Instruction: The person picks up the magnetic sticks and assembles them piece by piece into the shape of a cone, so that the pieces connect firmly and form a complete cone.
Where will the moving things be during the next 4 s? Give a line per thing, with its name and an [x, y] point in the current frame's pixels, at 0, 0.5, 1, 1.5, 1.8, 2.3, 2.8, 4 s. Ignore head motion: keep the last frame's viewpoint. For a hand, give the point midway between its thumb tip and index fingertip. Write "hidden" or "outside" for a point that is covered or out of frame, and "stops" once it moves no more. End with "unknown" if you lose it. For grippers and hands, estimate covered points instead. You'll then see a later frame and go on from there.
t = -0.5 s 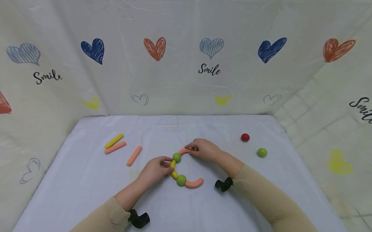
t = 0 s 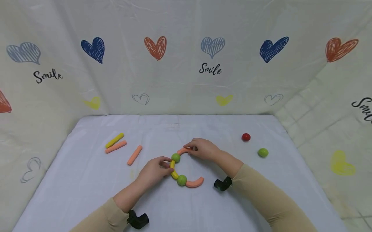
left hand: [177, 167] [177, 156] [186, 150] [189, 150] stops
right hand: [191, 151] [198, 150] [215, 148] [241, 148] [255, 149] [266, 149] [267, 153] [266, 155]

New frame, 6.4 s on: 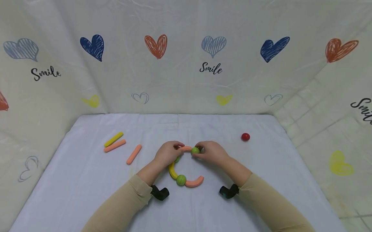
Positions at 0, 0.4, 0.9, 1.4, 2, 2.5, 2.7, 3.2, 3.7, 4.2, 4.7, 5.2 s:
right hand: [199, 154] [199, 154] [198, 154] [201, 154] [204, 164] [203, 175] [204, 180] [203, 185] [205, 181] [205, 174] [205, 168] [205, 167]

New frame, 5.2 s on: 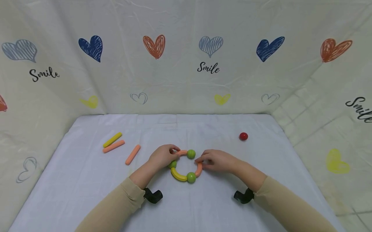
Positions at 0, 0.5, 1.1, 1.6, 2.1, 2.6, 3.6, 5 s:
right hand: [204, 166] [207, 164] [203, 166] [201, 164] [200, 162] [200, 162] [196, 154] [200, 162]

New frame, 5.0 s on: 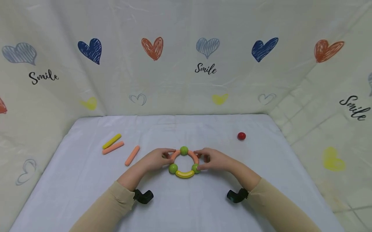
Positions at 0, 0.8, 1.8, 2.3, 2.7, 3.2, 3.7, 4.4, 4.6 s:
straight pink magnetic stick: [133, 156] [133, 156] [133, 156] [133, 156] [133, 156] [133, 155] [137, 151] [154, 145] [160, 143]
left hand: [180, 157] [180, 156] [154, 149] [141, 146] [141, 147] [142, 150] [147, 145] [162, 140] [167, 138]

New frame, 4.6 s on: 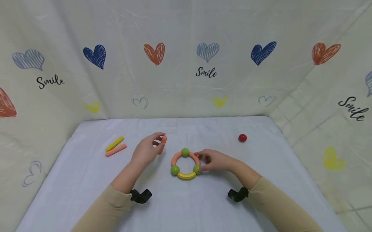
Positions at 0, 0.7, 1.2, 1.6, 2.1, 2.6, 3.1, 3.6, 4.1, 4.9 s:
straight pink magnetic stick: [162, 144] [182, 143] [186, 143] stops
left hand: [169, 139] [188, 140] [192, 141] [192, 141] [189, 140] [170, 138] [139, 142] [127, 145] stops

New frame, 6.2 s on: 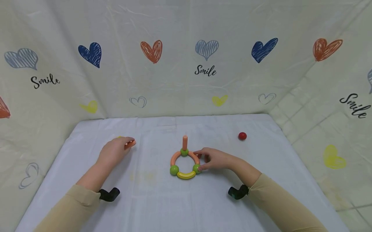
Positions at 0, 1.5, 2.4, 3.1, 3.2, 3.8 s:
straight pink magnetic stick: [127, 146] [158, 157] [174, 160] stops
left hand: [137, 145] [167, 152] [181, 157] [181, 157] [181, 157] [177, 164]

